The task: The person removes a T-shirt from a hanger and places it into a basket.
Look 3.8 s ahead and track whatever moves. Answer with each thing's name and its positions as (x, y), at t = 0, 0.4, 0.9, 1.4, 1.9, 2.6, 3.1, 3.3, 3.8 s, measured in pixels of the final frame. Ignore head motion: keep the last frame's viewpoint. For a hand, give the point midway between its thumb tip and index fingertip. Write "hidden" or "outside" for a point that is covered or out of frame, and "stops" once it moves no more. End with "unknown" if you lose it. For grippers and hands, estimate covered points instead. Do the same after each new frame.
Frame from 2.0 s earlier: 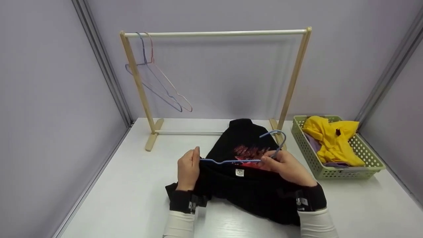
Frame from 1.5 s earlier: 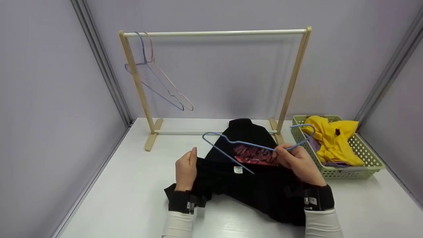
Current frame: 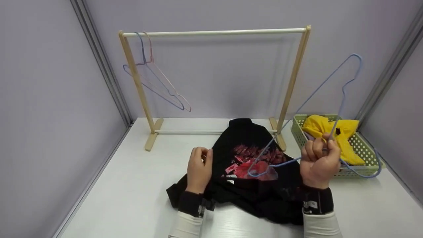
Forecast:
light blue wire hanger: (317, 129) (294, 132) (281, 136) (275, 133) (242, 124) (215, 116) (213, 99) (207, 91) (189, 78)
left hand: (212, 151) (247, 162) (254, 174) (249, 171) (230, 161) (217, 150) (221, 124) (217, 112) (203, 92)
right hand: (326, 138) (299, 144) (289, 146) (279, 139) (281, 131) (249, 171) (244, 176) (246, 178) (260, 158)

